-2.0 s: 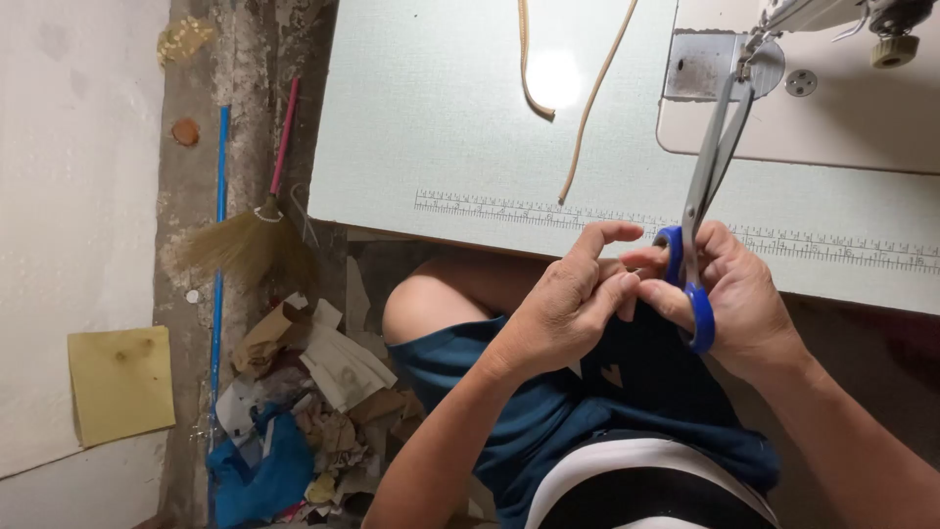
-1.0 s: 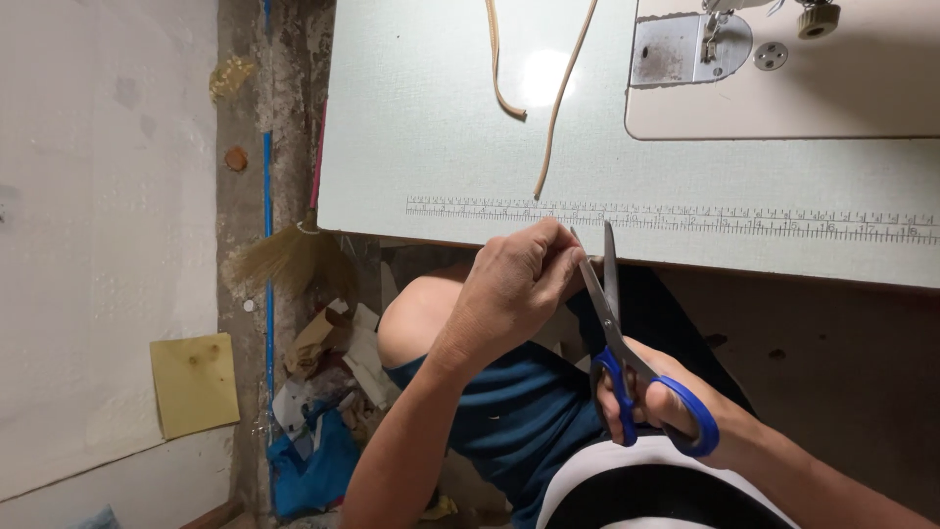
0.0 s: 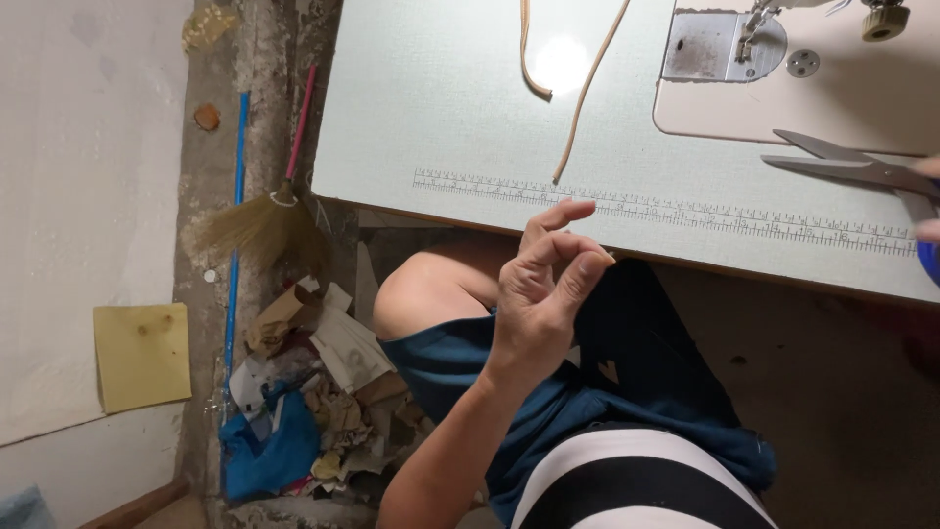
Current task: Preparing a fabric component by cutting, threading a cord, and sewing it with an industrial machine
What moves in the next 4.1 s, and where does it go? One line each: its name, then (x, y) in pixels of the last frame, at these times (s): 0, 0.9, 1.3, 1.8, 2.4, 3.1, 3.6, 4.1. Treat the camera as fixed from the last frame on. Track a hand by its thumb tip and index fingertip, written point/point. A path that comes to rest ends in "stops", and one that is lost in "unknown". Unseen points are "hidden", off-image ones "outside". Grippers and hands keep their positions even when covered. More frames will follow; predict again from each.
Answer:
blue-handled scissors: (884, 173) (859, 167) stops
needle with white thread: (609, 257) (615, 257) (604, 267) (613, 256) (620, 263) (615, 278) (612, 271) (621, 268)
left hand: (600, 258)/(606, 265) (594, 255)/(598, 261) (592, 262)/(595, 260) (606, 271)/(609, 259) (604, 270)/(600, 279) (603, 276)/(602, 281) (602, 271)/(602, 270) (607, 280)/(607, 263)
right hand: (865, 224)/(862, 164) (620, 279)/(616, 279) (611, 273)/(597, 259) (626, 269)/(618, 275) (631, 273)/(629, 279) (632, 280)/(625, 288) (625, 274)/(624, 288) (631, 270)/(629, 290)

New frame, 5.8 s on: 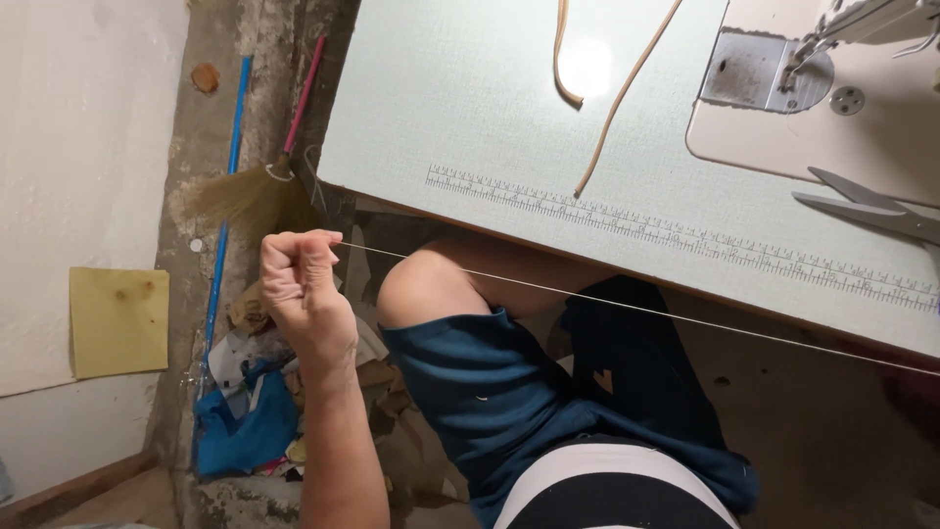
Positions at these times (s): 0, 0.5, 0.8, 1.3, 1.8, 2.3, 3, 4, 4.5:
flat tan fabric strip: (558, 50) (558, 50) (570, 18) (552, 249) (536, 304) (537, 290) (546, 291) (549, 288) (562, 286)
needle with white thread: (632, 307) hidden hidden hidden (607, 328) (607, 312) (594, 300) (599, 302) (603, 295)
left hand: (320, 237)/(336, 256) (511, 131)/(489, 137) (547, 61)/(544, 81) (547, 268)/(549, 265) (578, 334)/(590, 329) (589, 300)/(595, 300) (572, 286)/(572, 291) (587, 289)/(584, 284) (596, 287)/(603, 286)

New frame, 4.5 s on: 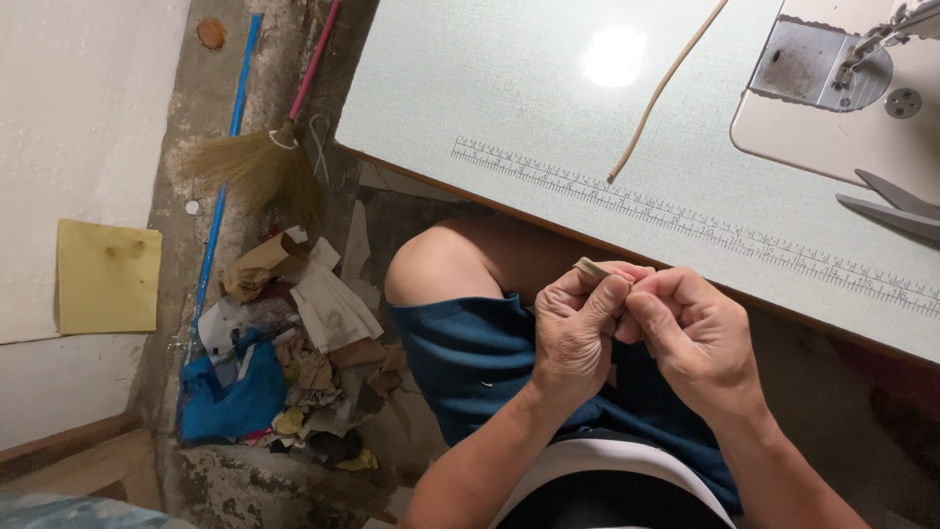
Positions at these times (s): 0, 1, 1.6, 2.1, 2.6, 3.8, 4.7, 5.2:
flat tan fabric strip: (593, 270) (579, 261) (584, 265) (589, 270) (594, 270) (582, 258) (551, 233) (489, 216)
needle with white thread: (630, 285) hidden (699, 291) (625, 285) (627, 284) (627, 299) (652, 331) (693, 312)
left hand: (624, 276)/(630, 275) (600, 272)/(613, 283) (600, 269)/(618, 272) (610, 275)/(622, 278) (615, 276)/(632, 275) (607, 265)/(620, 277) (587, 253)/(585, 255) (514, 215)/(520, 216)

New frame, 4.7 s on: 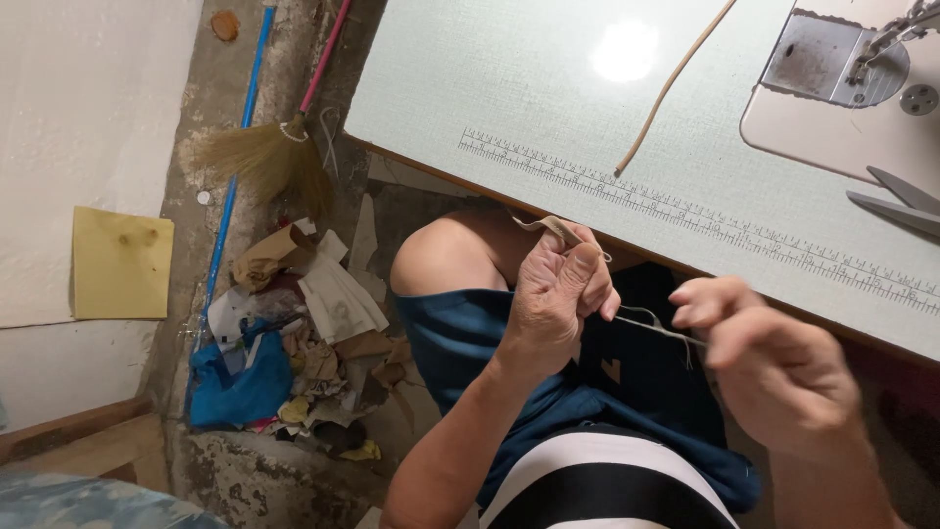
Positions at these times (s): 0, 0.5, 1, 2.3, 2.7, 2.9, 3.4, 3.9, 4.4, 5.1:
flat tan fabric strip: (558, 228) (498, 209) (566, 241) (632, 274) (620, 269) (619, 271) (610, 273) stops
needle with white thread: (658, 328) (701, 312) (727, 302) (683, 292) (668, 291) (671, 295) (649, 311) (650, 315) (650, 319) (637, 325)
left hand: (594, 248)/(592, 251) (522, 209)/(528, 211) (584, 246)/(593, 252) (672, 289)/(675, 288) (656, 281)/(658, 281) (660, 286)/(659, 287) (646, 287)/(648, 286) (645, 292)/(646, 293) stops

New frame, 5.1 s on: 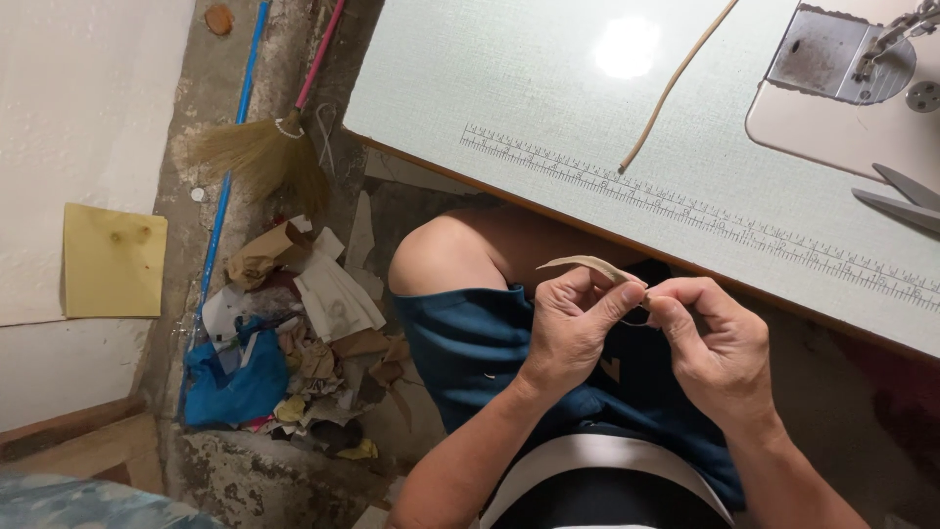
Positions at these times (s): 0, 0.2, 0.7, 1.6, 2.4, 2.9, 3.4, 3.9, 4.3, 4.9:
left hand: (639, 289)/(641, 286) (644, 289)/(642, 290) (634, 284)/(635, 280) (628, 281)/(631, 277) (632, 280)/(634, 282) (632, 281)/(636, 276) (621, 271)/(625, 271) (639, 283)/(635, 296) (634, 279)/(634, 271) (633, 282)/(632, 280)
right hand: (661, 303)/(652, 308) (664, 314)/(657, 302) (655, 304)/(647, 301) (655, 306)/(642, 306) (654, 302)/(643, 306) (657, 306)/(647, 308) (676, 329)/(667, 311) (652, 305)/(644, 311) stops

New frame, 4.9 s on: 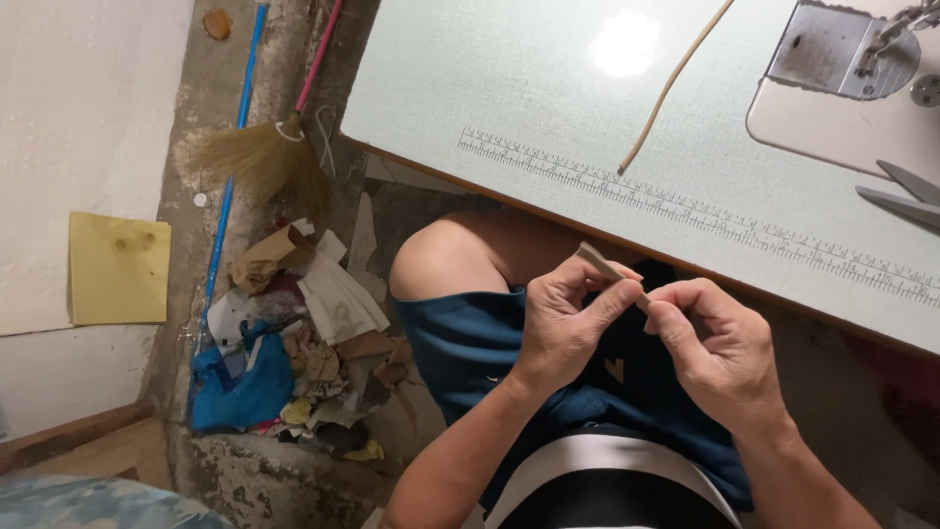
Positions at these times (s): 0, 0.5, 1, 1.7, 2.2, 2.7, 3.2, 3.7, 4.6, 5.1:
flat tan fabric strip: (614, 275) (620, 273) (627, 284) (632, 281) (635, 288) (639, 284) (631, 278) (640, 296) (620, 302) (628, 312)
needle with white thread: hidden hidden (627, 304) hidden hidden hidden hidden hidden (629, 327) (714, 355)
left hand: (634, 283)/(633, 282) (639, 285)/(638, 291) (627, 278)/(625, 287) (638, 280)/(637, 286) (631, 274)/(632, 274) (644, 285)/(639, 285) (633, 282)/(630, 285) (640, 294)/(632, 296) (614, 311)/(595, 318) (597, 308)/(585, 321)
right hand: (658, 307)/(650, 313) (657, 310)/(649, 303) (654, 309)/(647, 294) (656, 300)/(646, 297) (653, 291)/(642, 292) (653, 291)/(643, 297) (649, 298)/(639, 302) (654, 276)/(653, 279) (665, 331)/(646, 324) (820, 310)/(776, 324)

